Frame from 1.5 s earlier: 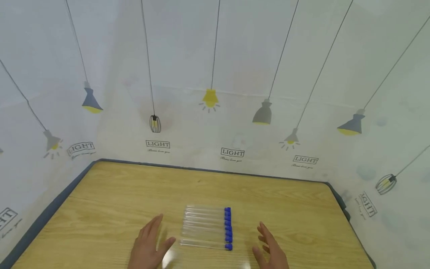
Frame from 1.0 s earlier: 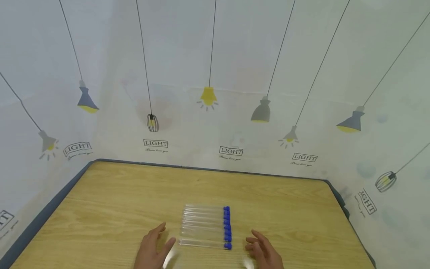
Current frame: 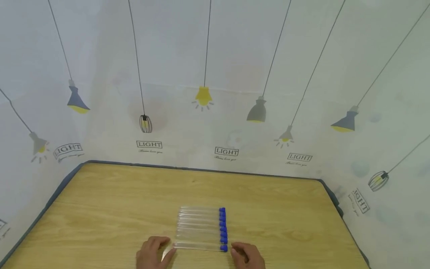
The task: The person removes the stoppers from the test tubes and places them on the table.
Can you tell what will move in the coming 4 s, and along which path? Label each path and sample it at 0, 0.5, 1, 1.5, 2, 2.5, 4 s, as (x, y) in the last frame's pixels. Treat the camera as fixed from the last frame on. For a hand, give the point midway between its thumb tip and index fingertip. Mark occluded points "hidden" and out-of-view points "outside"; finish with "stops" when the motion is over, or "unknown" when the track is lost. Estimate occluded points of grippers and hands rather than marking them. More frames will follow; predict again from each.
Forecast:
left hand: (176, 238) (177, 240) (177, 241) (178, 242) (179, 241) (180, 242) (183, 246)
right hand: (231, 241) (229, 242) (227, 243) (227, 246) (227, 248) (230, 244) (225, 247)

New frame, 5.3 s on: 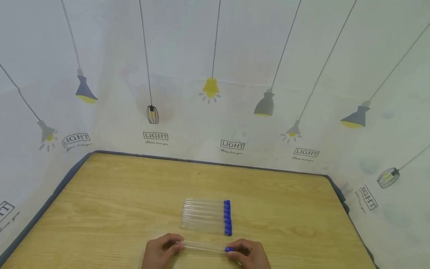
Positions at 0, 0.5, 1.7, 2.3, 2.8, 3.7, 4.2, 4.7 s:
blue stopper: (229, 250) (229, 252) (231, 248) (229, 253) (231, 248) (232, 246) (236, 243) (236, 241)
right hand: (227, 244) (227, 247) (229, 243) (227, 247) (229, 243) (232, 239) stops

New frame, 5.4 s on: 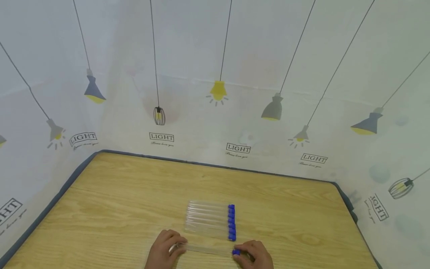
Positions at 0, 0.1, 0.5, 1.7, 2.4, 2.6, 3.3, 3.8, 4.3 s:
left hand: (190, 239) (189, 238) (189, 237) (185, 225) stops
right hand: (234, 246) (233, 247) (233, 246) (236, 231) (236, 231) (236, 233) (236, 233) (238, 232) (241, 231)

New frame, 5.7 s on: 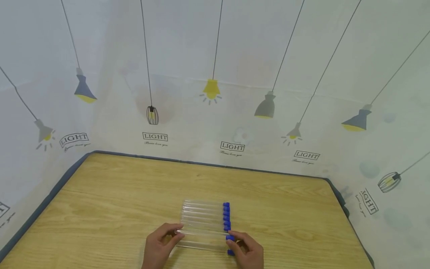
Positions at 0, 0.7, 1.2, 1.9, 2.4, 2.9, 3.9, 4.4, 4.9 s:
clear test tube: (204, 235) (205, 235) (201, 236) (198, 237) (201, 236) (202, 237) (201, 237) (202, 237) (179, 223)
left hand: (185, 226) (186, 229) (183, 225) (182, 224) (184, 225) (184, 227) (183, 227) (183, 228) (161, 217)
right hand: (229, 231) (230, 230) (226, 235) (224, 239) (227, 235) stops

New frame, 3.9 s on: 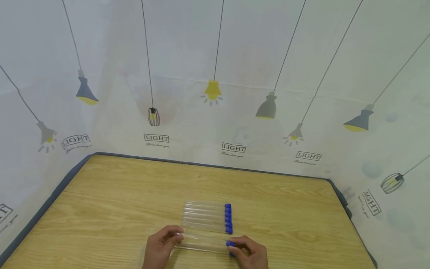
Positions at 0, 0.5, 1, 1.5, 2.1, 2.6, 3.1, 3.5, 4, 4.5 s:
clear test tube: (203, 238) (203, 238) (181, 225) (193, 232) (202, 235) (202, 237) stops
blue stopper: (230, 244) (231, 243) (236, 241) (240, 240) (234, 241) stops
left hand: (185, 229) (185, 229) (163, 219) (177, 224) (183, 226) (183, 225) (184, 228) stops

